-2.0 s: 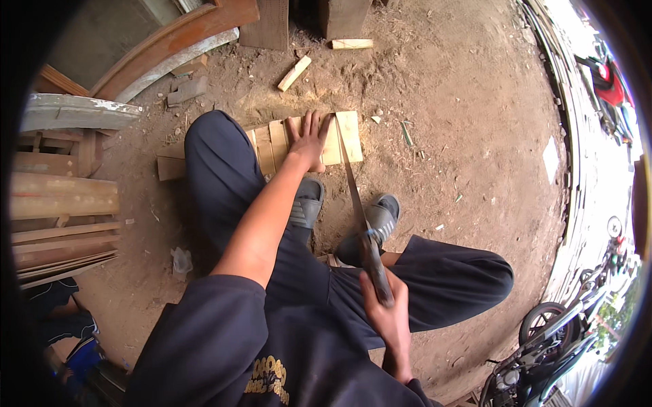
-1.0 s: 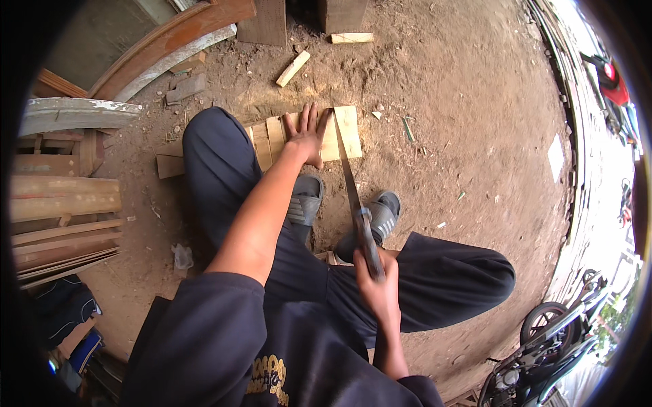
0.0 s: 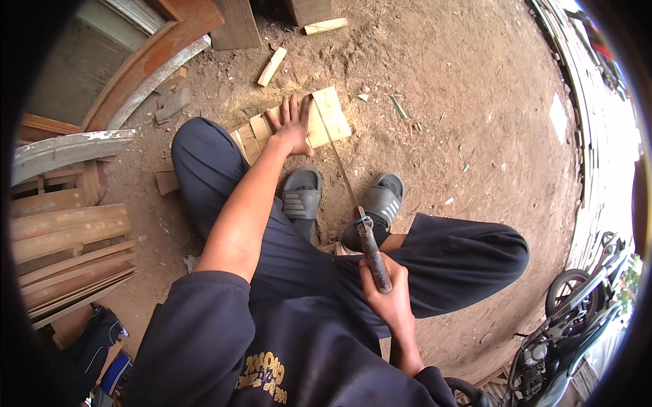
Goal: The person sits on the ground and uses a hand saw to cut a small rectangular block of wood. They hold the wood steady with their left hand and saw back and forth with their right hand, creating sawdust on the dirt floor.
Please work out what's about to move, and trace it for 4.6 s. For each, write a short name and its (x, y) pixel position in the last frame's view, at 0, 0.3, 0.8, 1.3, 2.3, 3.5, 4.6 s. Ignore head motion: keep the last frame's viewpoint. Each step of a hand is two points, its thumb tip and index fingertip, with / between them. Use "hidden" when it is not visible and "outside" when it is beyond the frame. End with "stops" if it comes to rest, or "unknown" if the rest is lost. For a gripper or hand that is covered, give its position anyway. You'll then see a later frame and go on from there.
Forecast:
hand saw with dark handle: (354, 199) (360, 197) (359, 198) (349, 198) (341, 169) (334, 156) (336, 166)
light wooden board with pencil marks: (277, 132) (277, 132) (276, 132) (275, 132) (273, 133) (260, 138) (260, 137)
right hand: (362, 264)/(365, 270) (374, 259)/(383, 268) (365, 263)/(377, 270) (353, 259)/(360, 270) (354, 228)/(359, 237) (350, 206)/(357, 218) (352, 218)/(355, 230)

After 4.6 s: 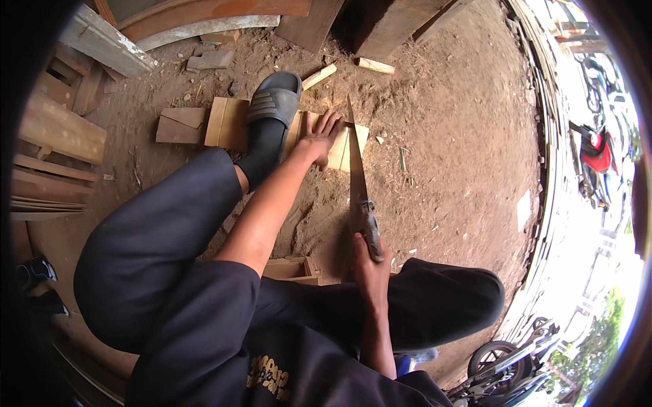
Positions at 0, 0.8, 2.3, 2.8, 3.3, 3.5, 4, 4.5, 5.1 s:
hand saw with dark handle: (359, 188) (364, 175) (357, 167) (383, 173) (414, 185) (404, 180) (388, 177) (385, 176) (365, 171)
light wooden board with pencil marks: (287, 133) (341, 133) (284, 125) (288, 119) (298, 130) (293, 124) (292, 107) (279, 127) (285, 122)
left hand: (321, 173)/(339, 119) (394, 253)/(370, 254) (316, 163)/(321, 103) (307, 150)/(329, 98) (313, 148)/(332, 122) (317, 135)/(334, 120) (339, 123)/(320, 99) (321, 122)/(304, 108) (319, 159)/(329, 102)
right hand: (357, 235)/(354, 247) (358, 236)/(353, 248) (351, 209)/(349, 226) (371, 210)/(363, 224) (396, 223)/(387, 235) (391, 219)/(382, 233) (374, 216)/(367, 233) (370, 215)/(362, 231) (354, 210)/(351, 229)

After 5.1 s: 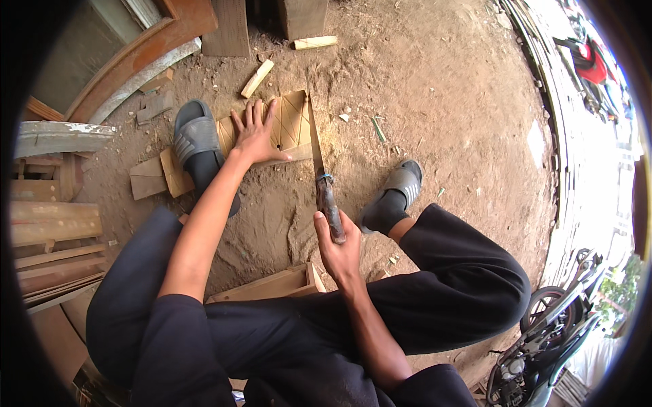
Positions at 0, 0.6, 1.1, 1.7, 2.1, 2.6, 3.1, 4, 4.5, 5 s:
hand saw with dark handle: (319, 163) (295, 143) (302, 146) (302, 129) (303, 133) (300, 129) (300, 131) (316, 160) (317, 183) (309, 157)
left hand: (285, 161)/(273, 100) (278, 158)/(266, 100) (276, 152)/(266, 98) (278, 147)/(267, 94) (285, 132)/(267, 95) unknown
right hand: (318, 211)/(324, 230) (295, 191)/(302, 208) (309, 195)/(315, 205) (314, 176)/(321, 185) (311, 184)/(318, 192) (312, 182)/(316, 192) (313, 188)/(319, 198) (331, 227)/(335, 237) (328, 243)/(332, 250) (323, 223)/(326, 230)

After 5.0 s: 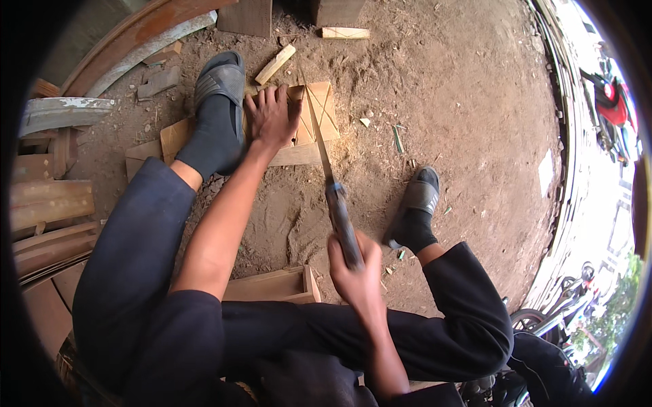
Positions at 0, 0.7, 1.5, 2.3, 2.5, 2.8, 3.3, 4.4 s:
hand saw with dark handle: (328, 173) (327, 176) (325, 177) (328, 175) (328, 174) (337, 216) (332, 188) (331, 198)
left hand: (304, 103)/(282, 84) (301, 103)/(281, 86) (302, 108)/(282, 93) (306, 147)/(287, 88) (288, 161)/(287, 87) (290, 158)/(290, 89) stops
right hand: (334, 248)/(336, 254) (334, 252)/(336, 263) (327, 252)/(330, 261) (330, 237)/(333, 249) (331, 235)/(332, 247) (337, 284)/(339, 292) (339, 251)/(342, 265) (335, 253)/(337, 263)

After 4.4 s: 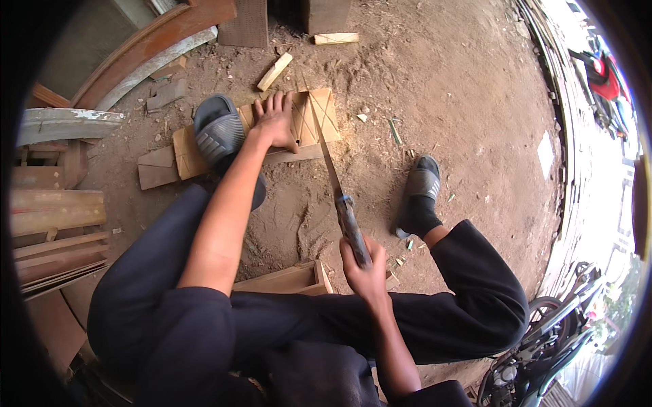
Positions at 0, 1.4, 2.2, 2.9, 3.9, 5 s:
hand saw with dark handle: (335, 183) (333, 139) (344, 182) (336, 183) (350, 188) (352, 198)
light wooden board with pencil marks: (258, 128) (265, 111) (261, 108) (261, 108) (264, 114) (262, 115)
left hand: (295, 153)/(288, 90) (295, 127)/(292, 84) (318, 123)/(297, 88) (307, 117)/(297, 96) (300, 131)/(298, 90) (303, 137)/(295, 90)
right hand: (343, 235)/(345, 245) (338, 188)/(342, 203) (354, 245)/(357, 261) (341, 237)/(347, 255) (354, 246)/(360, 264) (358, 259)/(361, 275)

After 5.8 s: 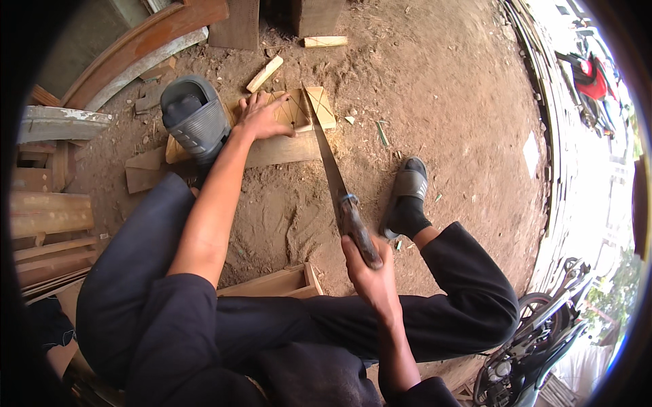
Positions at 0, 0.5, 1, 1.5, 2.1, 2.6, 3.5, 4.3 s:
hand saw with dark handle: (337, 183) (341, 195) (331, 165) (326, 173) (336, 180) (341, 191) (345, 192) (335, 180)
light wooden board with pencil marks: (251, 118) (252, 117) (254, 116) (255, 124) (252, 133) stops
right hand: (345, 243)/(350, 261) (349, 256)/(352, 272) (332, 217)/(338, 235) (325, 226)/(330, 240) (348, 237)/(350, 254) (345, 249)/(352, 269) (350, 255)/(352, 266) (343, 239)/(345, 251)

